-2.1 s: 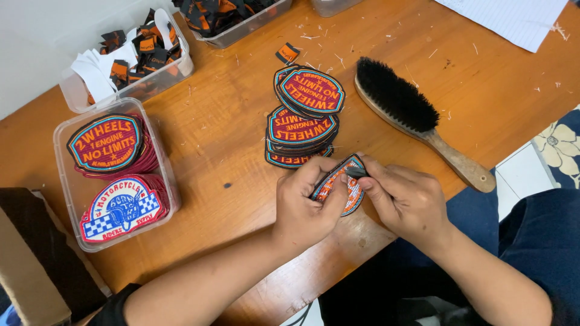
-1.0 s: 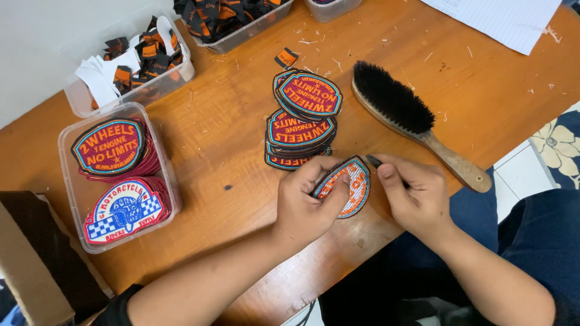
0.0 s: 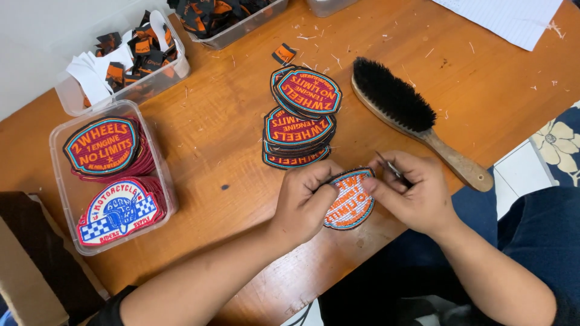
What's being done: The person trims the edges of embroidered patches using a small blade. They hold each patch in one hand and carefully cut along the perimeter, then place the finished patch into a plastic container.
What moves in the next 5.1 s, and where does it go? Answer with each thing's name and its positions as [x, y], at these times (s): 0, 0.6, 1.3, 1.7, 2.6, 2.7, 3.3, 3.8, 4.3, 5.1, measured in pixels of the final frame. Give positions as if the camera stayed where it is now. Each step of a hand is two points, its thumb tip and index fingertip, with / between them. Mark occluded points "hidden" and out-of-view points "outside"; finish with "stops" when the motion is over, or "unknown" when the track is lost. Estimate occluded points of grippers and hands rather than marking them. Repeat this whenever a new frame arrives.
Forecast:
embroidered patch with blue border: [348, 198] [357, 184] [349, 174] [349, 172] [352, 166] stops
small black thread snips: [395, 172] [422, 155] [383, 179] [381, 178] [382, 174] [382, 175] [383, 175] [382, 177] [382, 180] [377, 182]
left hand: [334, 188]/[346, 189] [351, 182]/[357, 171] [348, 177]/[356, 165] [346, 176]/[356, 167] [357, 175]/[354, 154] [356, 176]/[353, 154] [361, 178]/[354, 156] [360, 177]/[353, 158] [362, 179]/[357, 162] [360, 177]/[357, 165]
right hand: [364, 181]/[372, 172] [418, 157]/[395, 152] [366, 180]/[375, 156] [366, 181]/[371, 156] [367, 173]/[366, 152] [366, 173]/[365, 153] [367, 171]/[367, 151] [368, 171]/[366, 153] [368, 176]/[368, 157] [367, 178]/[363, 163]

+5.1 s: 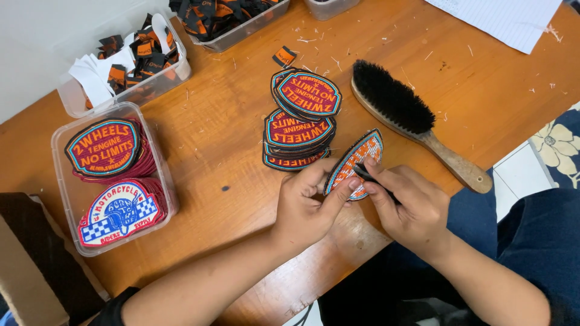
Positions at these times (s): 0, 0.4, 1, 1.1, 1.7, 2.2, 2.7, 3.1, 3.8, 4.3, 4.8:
left hand: [360, 178]/[358, 166] [359, 178]/[357, 167] [355, 179]/[355, 179] [356, 179]/[356, 182] [354, 177]/[356, 172] [355, 176]/[358, 169] [356, 177]/[360, 172] [354, 176]/[357, 167] [360, 180]/[356, 161] [364, 183]/[359, 169] [371, 185]/[363, 184]
right hand: [367, 179]/[364, 164] [366, 182]/[364, 168] [366, 181]/[360, 172] [365, 182]/[360, 175] [370, 179]/[368, 166] [375, 177]/[370, 165] [370, 178]/[369, 164] [375, 175]/[376, 160] [373, 180]/[375, 162] [368, 180]/[366, 166] [365, 184]/[364, 168]

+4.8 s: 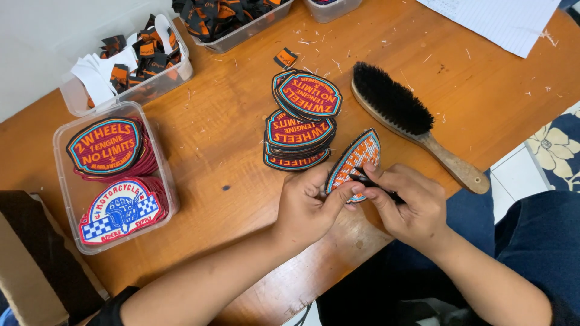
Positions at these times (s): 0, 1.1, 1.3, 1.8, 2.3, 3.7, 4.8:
embroidered patch with blue border: [353, 165] [353, 167] [352, 166] [353, 169] [350, 170] [357, 186] [373, 178]
small black thread snips: [377, 186] [381, 186] [379, 186] [377, 188] [376, 187] [394, 170] [416, 164]
left hand: [371, 185]/[363, 184] [363, 185]/[360, 186] [362, 183]/[359, 186] [361, 184]/[358, 185] [360, 183]/[359, 187] [340, 171]/[347, 199] [359, 195]/[360, 180]
right hand: [365, 184]/[364, 169] [369, 183]/[364, 175] [367, 184]/[362, 174] [361, 185]/[357, 175] [362, 181]/[356, 175] [359, 185]/[369, 160] [396, 163]/[396, 162]

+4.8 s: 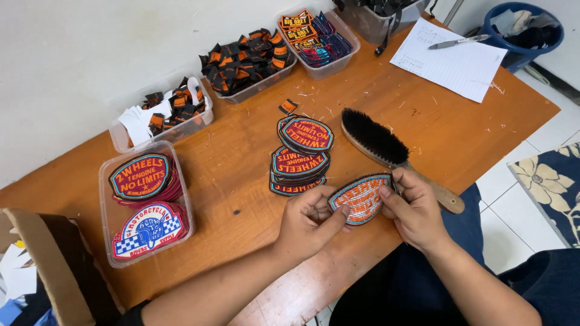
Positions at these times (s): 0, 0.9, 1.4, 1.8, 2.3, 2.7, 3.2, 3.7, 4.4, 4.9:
embroidered patch with blue border: [361, 199] [358, 191] [353, 189] [352, 190] [342, 203] [340, 205] stops
small black thread snips: [397, 187] [401, 188] [375, 209] [375, 203] [368, 208] stops
left hand: [349, 211]/[349, 199] [352, 213]/[350, 201] [351, 206]/[353, 201] [348, 204]/[352, 198] [341, 203]/[343, 207] [339, 200]/[344, 208] [337, 202]/[344, 207] [338, 203]/[341, 210] [338, 201]/[345, 205] [336, 199]/[337, 213]
right hand: [380, 188]/[380, 186] [377, 191]/[393, 163] [362, 215]/[370, 195] [366, 208]/[372, 189] [362, 212]/[367, 194] [361, 216]/[367, 197] stops

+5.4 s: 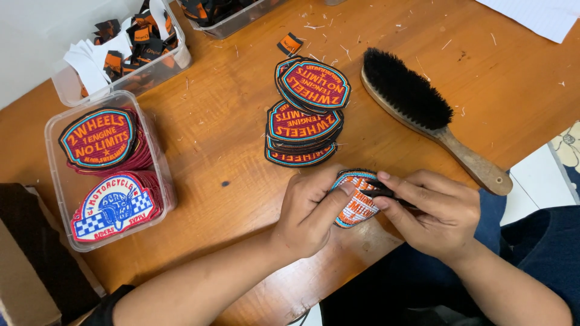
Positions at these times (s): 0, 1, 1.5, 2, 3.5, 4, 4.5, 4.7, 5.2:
embroidered patch with blue border: [356, 197] [354, 198] [361, 197] [365, 202] [370, 204] [363, 197] [364, 198] [365, 196] [368, 182]
small black thread snips: [389, 193] [388, 195] [391, 197] [395, 199] [395, 197] [401, 195] [398, 197] [401, 196] [398, 190]
left hand: [351, 182]/[353, 199] [349, 183]/[343, 204] [353, 189]/[361, 193] [356, 197]/[367, 188] [366, 194]/[377, 200] [353, 180]/[365, 196] [352, 184]/[369, 195] [350, 182]/[363, 192] [370, 191]/[368, 174]
right hand: [376, 198]/[386, 175] [375, 199]/[382, 176] [378, 202]/[386, 181] [382, 208]/[386, 183] [380, 195]/[388, 180] [383, 194]/[394, 183] [379, 192]/[387, 184] [386, 190]/[390, 180] [385, 187]/[389, 174]

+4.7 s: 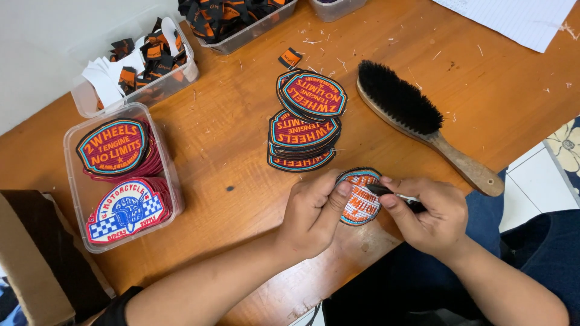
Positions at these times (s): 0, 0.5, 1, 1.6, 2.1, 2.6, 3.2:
embroidered patch with blue border: [360, 196] [363, 183] [364, 176] [367, 176] [366, 174] [370, 175] [380, 177]
small black thread snips: [396, 197] [393, 192] [394, 193] [395, 195] [391, 195] [403, 184] [407, 193]
left hand: [346, 182]/[359, 192] [364, 191]/[363, 176] [380, 196]/[353, 196] [379, 191]/[362, 198] [378, 191]/[346, 204] [381, 190]/[364, 201] [381, 203]/[362, 223]
right hand: [382, 191]/[385, 183] [381, 189]/[384, 177] [379, 188]/[382, 179] [382, 188]/[382, 182] [377, 189]/[380, 184] [393, 178]/[392, 172] [375, 190]/[382, 172]

